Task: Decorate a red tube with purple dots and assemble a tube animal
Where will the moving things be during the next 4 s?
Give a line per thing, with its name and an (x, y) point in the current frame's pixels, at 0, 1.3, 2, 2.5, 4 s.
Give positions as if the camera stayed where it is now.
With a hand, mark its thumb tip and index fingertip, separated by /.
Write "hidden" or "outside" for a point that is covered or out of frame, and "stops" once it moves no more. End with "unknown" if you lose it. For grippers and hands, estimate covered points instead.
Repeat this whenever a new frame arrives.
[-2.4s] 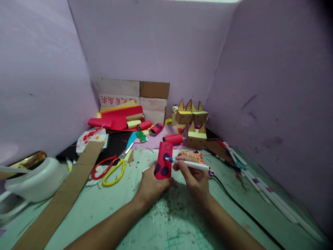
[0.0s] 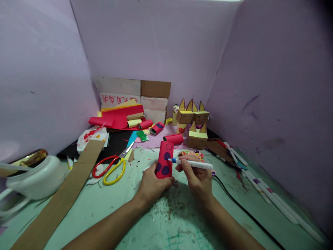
large red tube with purple dots: (165, 160) (167, 161) (166, 161) (166, 161) (172, 175)
left hand: (172, 179)/(167, 172) (174, 182)/(168, 173) (174, 181)/(168, 171) (175, 181)/(167, 172) (174, 170)/(174, 164)
right hand: (182, 160)/(179, 161) (182, 160)/(179, 158) (181, 161)/(178, 160) (184, 158)/(181, 158) (177, 156)/(179, 151)

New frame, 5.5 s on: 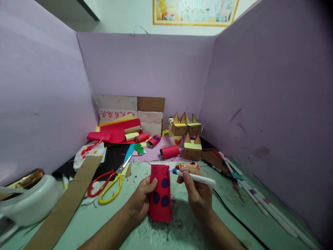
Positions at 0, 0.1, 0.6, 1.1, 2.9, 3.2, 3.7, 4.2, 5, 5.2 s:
white marker with blue band: (194, 177) (193, 175) (193, 176) hidden (179, 174) (198, 161) (200, 170) (194, 171) (190, 172) (189, 173)

